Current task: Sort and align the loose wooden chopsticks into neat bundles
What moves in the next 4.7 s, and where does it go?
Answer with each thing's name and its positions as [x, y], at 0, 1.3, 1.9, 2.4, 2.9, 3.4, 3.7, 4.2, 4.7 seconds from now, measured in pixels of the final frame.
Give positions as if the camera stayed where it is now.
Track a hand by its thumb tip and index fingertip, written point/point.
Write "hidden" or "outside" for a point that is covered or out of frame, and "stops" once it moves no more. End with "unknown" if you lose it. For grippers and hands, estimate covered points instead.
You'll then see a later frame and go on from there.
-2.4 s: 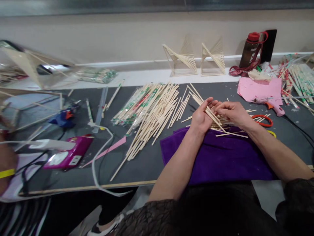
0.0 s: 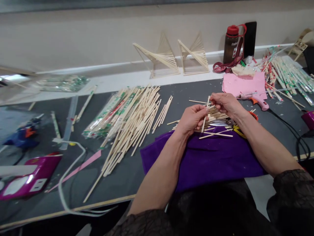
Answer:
single wooden chopstick: [206, 115] [202, 114] [204, 116] [192, 100] [187, 98] [192, 97] [198, 99] [189, 98] [182, 96]
left hand: [210, 109]/[207, 113] [206, 109]/[210, 111] [210, 109]/[209, 114] [193, 96]/[197, 98] [186, 93]/[190, 95] [194, 96]/[197, 97] [199, 100]/[203, 100] [189, 94]/[193, 96] [181, 91]/[185, 94]
right hand: [209, 94]/[211, 101] [216, 92]/[215, 99] [210, 100]/[210, 102] [213, 101]/[213, 104] [202, 107]/[203, 113] [201, 112]/[207, 116] [208, 109]/[210, 111] [209, 109]/[210, 112] [215, 103]/[218, 107]

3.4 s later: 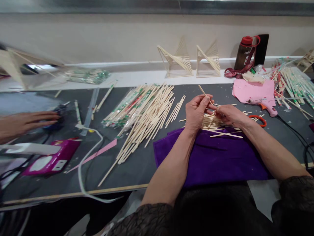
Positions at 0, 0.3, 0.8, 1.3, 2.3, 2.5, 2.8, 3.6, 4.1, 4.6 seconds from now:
single wooden chopstick: [207, 97] [212, 99] [205, 97] [200, 96] [203, 98] [205, 99] [205, 99] [206, 98] [202, 96] [204, 96]
left hand: [211, 96]/[212, 97] [214, 100]/[217, 100] [205, 94]/[208, 96] [200, 91]/[202, 93] [213, 100]/[209, 104] [213, 100]/[209, 104] [212, 99]/[210, 102] [213, 100]/[211, 103] [208, 96]/[210, 97] [211, 98]/[210, 99]
right hand: [213, 112]/[219, 116] [219, 110]/[222, 112] [220, 110]/[222, 112] [226, 105]/[229, 109] [213, 110]/[216, 116] [213, 112]/[217, 118] [213, 111]/[217, 116] [213, 113]/[217, 117] [215, 111]/[216, 113] [215, 112]/[214, 112]

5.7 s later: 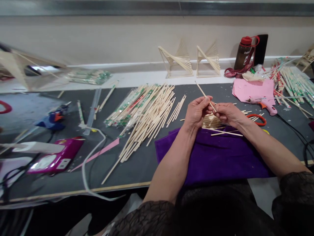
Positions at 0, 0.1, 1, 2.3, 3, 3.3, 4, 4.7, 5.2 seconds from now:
small bunch of short wooden chopsticks: [177, 110] [177, 110] [177, 110] [177, 110] [189, 102] [180, 88] [208, 104] [205, 103] [201, 103]
left hand: [212, 97]/[211, 99] [211, 97]/[211, 99] [213, 99]/[215, 100] [218, 111]/[220, 112] [186, 107]/[185, 106] [182, 92]/[181, 94] [211, 102]/[208, 103] [210, 100]/[210, 102] [210, 100]/[208, 103]
right hand: [213, 111]/[217, 113] [213, 111]/[215, 113] [216, 113]/[219, 115] [229, 96]/[232, 99] [224, 100]/[228, 103] [224, 100]/[227, 104] [217, 107]/[220, 110] [214, 107]/[220, 113] [214, 112]/[218, 117]

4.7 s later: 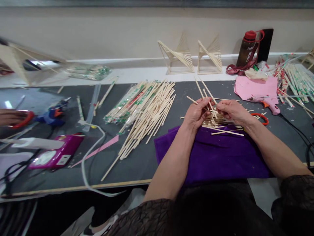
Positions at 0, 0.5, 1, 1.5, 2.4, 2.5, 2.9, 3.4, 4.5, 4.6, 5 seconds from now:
small bunch of short wooden chopsticks: [206, 102] [201, 101] [198, 96] [204, 96] [215, 105] [216, 106] [217, 108] [215, 108] [216, 105] stops
left hand: [211, 98]/[211, 100] [210, 98]/[208, 101] [209, 94]/[208, 97] [210, 102]/[211, 103] [215, 110]/[216, 113] [214, 111]/[215, 114] [216, 111]/[215, 115] [216, 112]/[216, 115] [218, 105]/[215, 113] stops
right hand: [215, 105]/[221, 111] [215, 110]/[219, 116] [217, 110]/[218, 112] [229, 97]/[231, 100] [220, 102]/[220, 107] [221, 103]/[219, 107] [222, 105]/[218, 106] [222, 105]/[222, 107] [221, 99]/[220, 102] stops

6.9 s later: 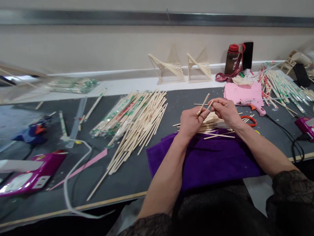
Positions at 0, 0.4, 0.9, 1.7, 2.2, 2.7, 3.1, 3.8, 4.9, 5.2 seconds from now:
small bunch of short wooden chopsticks: [204, 108] [194, 108] [176, 104] [182, 108] [194, 102] [190, 105] [197, 106] [203, 110] [206, 112] [206, 111]
left hand: [209, 111]/[208, 115] [200, 106]/[204, 110] [186, 96]/[189, 101] [176, 98]/[180, 99] [168, 100]/[170, 101] [194, 100]/[191, 106] [203, 107]/[201, 106] [208, 110]/[206, 113] [211, 113]/[208, 116] [211, 110]/[206, 116]
right hand: [211, 103]/[208, 104] [226, 90]/[226, 91] [241, 71]/[240, 72] [197, 116]/[198, 119] [210, 109]/[210, 115] [197, 107]/[201, 115] [200, 109]/[206, 113] [210, 106]/[210, 104] [211, 110]/[209, 112] [210, 108]/[210, 110]

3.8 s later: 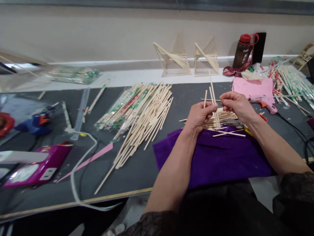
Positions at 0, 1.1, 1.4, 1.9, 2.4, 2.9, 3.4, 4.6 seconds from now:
small bunch of short wooden chopsticks: [213, 105] [216, 107] [216, 106] [216, 107] [215, 108] [216, 108] [216, 109] [211, 98]
left hand: [219, 105]/[216, 108] [221, 109]/[217, 112] [222, 106]/[216, 112] [222, 107]/[214, 115] [220, 110]/[214, 113] [221, 109]/[215, 113] [222, 107]/[216, 113] [212, 100]/[211, 105]
right hand: [220, 101]/[220, 99] [221, 106]/[219, 107] [220, 103]/[220, 106] [218, 104]/[218, 105] [217, 105]/[220, 110] [218, 105]/[219, 108] [217, 105]/[219, 107] [229, 95]/[229, 93]

